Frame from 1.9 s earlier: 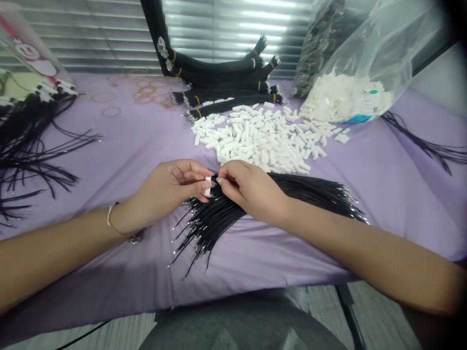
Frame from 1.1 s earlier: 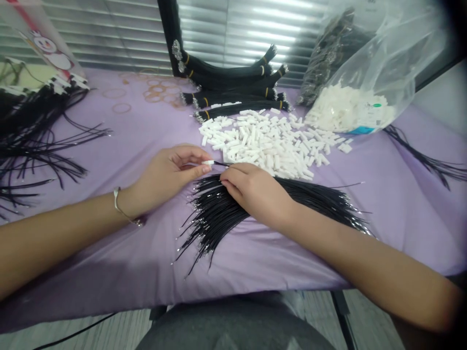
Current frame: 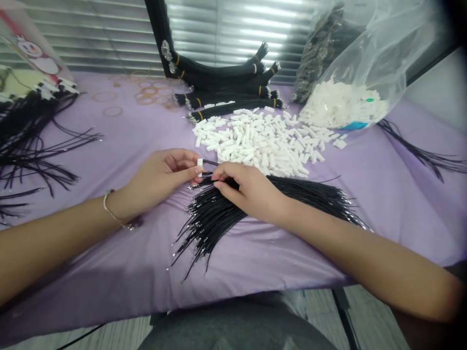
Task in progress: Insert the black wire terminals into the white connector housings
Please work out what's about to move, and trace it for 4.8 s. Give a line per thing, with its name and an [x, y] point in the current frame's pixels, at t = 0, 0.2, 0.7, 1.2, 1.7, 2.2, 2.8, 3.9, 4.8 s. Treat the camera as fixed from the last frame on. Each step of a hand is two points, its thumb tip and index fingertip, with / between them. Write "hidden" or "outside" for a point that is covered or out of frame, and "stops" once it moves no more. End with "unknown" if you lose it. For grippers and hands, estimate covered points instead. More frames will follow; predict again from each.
right hand: [219, 185]/[217, 187] [221, 184]/[221, 190] [231, 184]/[232, 189] [227, 185]/[226, 190] [222, 182]/[220, 186] [219, 188]/[217, 192] [224, 183]/[225, 188] [211, 189]/[206, 188] [221, 180]/[220, 184]

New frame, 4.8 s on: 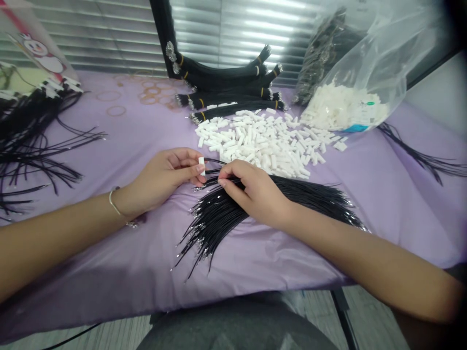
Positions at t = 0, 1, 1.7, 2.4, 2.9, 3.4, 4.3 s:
white connector housing: [201, 166] [205, 174] [207, 179] [206, 175] [209, 179] [210, 177] [206, 166]
left hand: [208, 170]/[207, 165] [210, 178]/[212, 176] [214, 181]/[217, 179] [214, 178]/[216, 177] [214, 183]/[219, 179] [214, 183]/[217, 178] [211, 170]/[212, 169]
right hand: [223, 180]/[223, 184] [230, 174]/[233, 182] [229, 178]/[229, 185] [232, 173]/[230, 175] [224, 177]/[225, 182] [224, 177]/[223, 181] [216, 196]/[209, 187]

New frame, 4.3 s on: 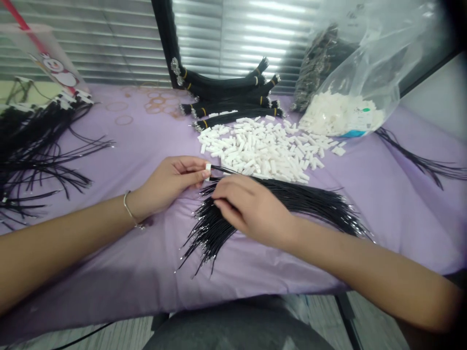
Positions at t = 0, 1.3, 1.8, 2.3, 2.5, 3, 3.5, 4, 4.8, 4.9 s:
right hand: [217, 200]/[211, 191] [205, 217]/[216, 173] unknown

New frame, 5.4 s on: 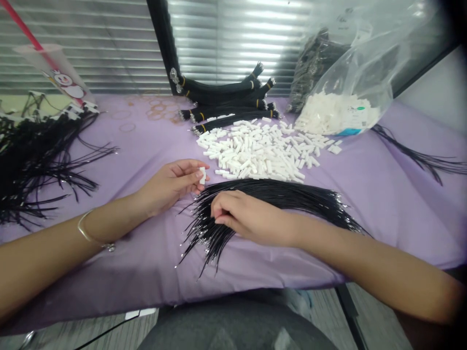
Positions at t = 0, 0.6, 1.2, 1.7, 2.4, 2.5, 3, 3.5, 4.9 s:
white connector housing: [203, 176] [203, 179] [206, 184] [207, 185] [208, 188] stops
left hand: [207, 174]/[210, 169] [209, 181]/[210, 176] [212, 187]/[212, 183] [212, 188]/[213, 184] [213, 193]/[214, 187] stops
right hand: [217, 220]/[219, 222] [221, 195]/[224, 202] [224, 188]/[230, 195] [222, 193]/[227, 198] [222, 195]/[229, 201] [221, 195]/[229, 201] [223, 194]/[232, 203] [222, 196]/[231, 203] [221, 198]/[227, 206]

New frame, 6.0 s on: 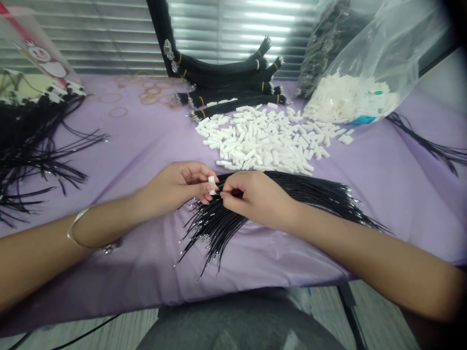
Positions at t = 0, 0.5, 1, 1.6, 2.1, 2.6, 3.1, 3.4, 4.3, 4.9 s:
white connector housing: [212, 186] [212, 184] [212, 185] [210, 183] [211, 179] [208, 174] [207, 174] [207, 177] [211, 185] [211, 187]
black wire with metal terminals: [295, 193] [295, 192] [295, 192] [293, 192] [298, 193] [299, 184] [292, 181] [294, 183] [304, 189] [301, 188]
left hand: [219, 191]/[218, 185] [219, 189]/[217, 184] [220, 190]/[217, 184] [218, 186]/[214, 182] [219, 183]/[217, 178] [214, 176]/[214, 172] [212, 177]/[213, 175] [213, 179]/[215, 177] [216, 187]/[219, 186] [217, 188]/[217, 186]
right hand: [226, 196]/[231, 203] [227, 196]/[228, 201] [223, 192]/[225, 199] [220, 190]/[221, 199] [226, 191]/[224, 196] [220, 200]/[221, 203] [214, 227]/[218, 227] [215, 226]/[218, 230] [230, 182]/[231, 188] [232, 186]/[233, 190]

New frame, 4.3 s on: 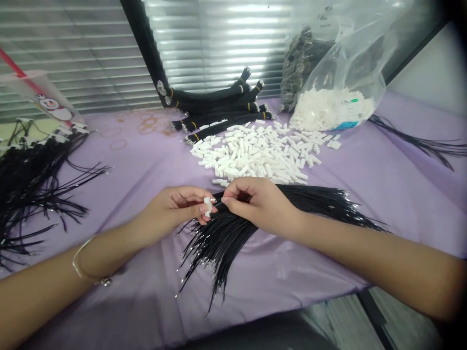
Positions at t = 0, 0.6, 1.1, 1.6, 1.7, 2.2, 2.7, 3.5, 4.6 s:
white connector housing: [208, 206] [208, 208] [209, 208] [210, 211] [210, 213] [209, 203] [204, 198] [208, 203] [204, 188]
black wire with metal terminals: [298, 201] [295, 201] [294, 200] [291, 201] [292, 202] [291, 198] [287, 197] stops
black wire with metal terminals: [301, 198] [298, 197] [296, 198] [294, 199] [295, 199] [291, 191] [288, 192] [289, 196] [287, 192]
left hand: [213, 208]/[216, 206] [214, 209]/[214, 206] [215, 210]/[215, 206] [218, 214]/[217, 212] [219, 215]/[216, 214] [214, 204]/[214, 201] [211, 200]/[213, 197] [216, 205]/[213, 202] [210, 198]/[212, 176]
right hand: [226, 202]/[228, 207] [229, 205]/[230, 209] [225, 207]/[228, 212] [221, 207]/[224, 212] [220, 207]/[224, 211] [226, 271]/[229, 272] [226, 212]/[220, 212] [218, 198]/[219, 204] [214, 248]/[219, 250]

